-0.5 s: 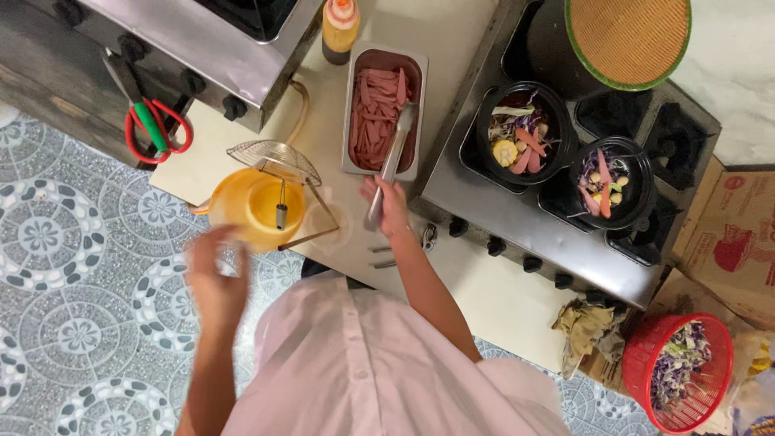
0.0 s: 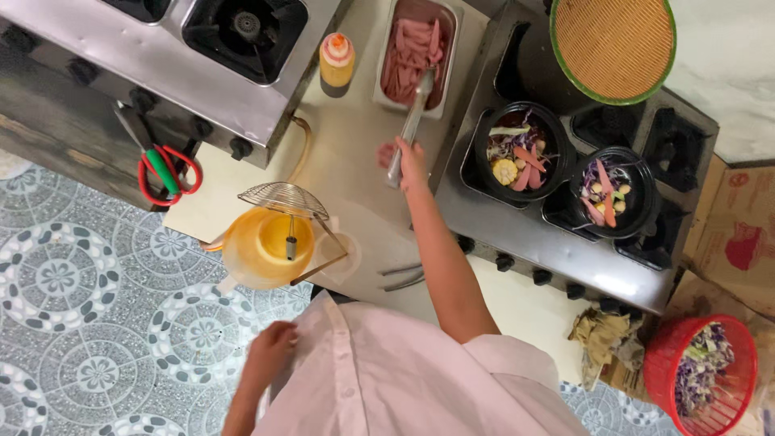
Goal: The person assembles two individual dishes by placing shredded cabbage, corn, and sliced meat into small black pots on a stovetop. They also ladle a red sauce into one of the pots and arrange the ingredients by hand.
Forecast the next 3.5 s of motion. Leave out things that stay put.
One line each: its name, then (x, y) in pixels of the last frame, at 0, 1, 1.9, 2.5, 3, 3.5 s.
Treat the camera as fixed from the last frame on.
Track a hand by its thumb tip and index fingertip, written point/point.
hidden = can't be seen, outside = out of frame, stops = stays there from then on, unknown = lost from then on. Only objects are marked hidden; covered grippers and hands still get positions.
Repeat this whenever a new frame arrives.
long metal tongs: (411, 125) (427, 255) (405, 233) (379, 189) (380, 199) (382, 212)
gray metal pot gripper: (403, 276) (403, 276) (381, 208) (379, 179) stops
wire skimmer with black handle: (285, 203) (285, 203) (285, 203) (285, 203) (332, 210) (444, 39)
yellow plastic pitcher: (266, 248) (266, 248) (266, 248) (266, 248) (315, 248) (285, 226)
left hand: (291, 329)/(291, 323) (398, 166)/(388, 145) (369, 232)/(367, 209) (248, 259)/(208, 242) (287, 260)/(276, 242) (267, 247)/(248, 236)
right hand: (396, 132)/(395, 137) (421, 294)/(425, 284) (406, 274)/(414, 261) (383, 223)/(394, 205) (353, 201)/(345, 189) (435, 55)/(425, 63)

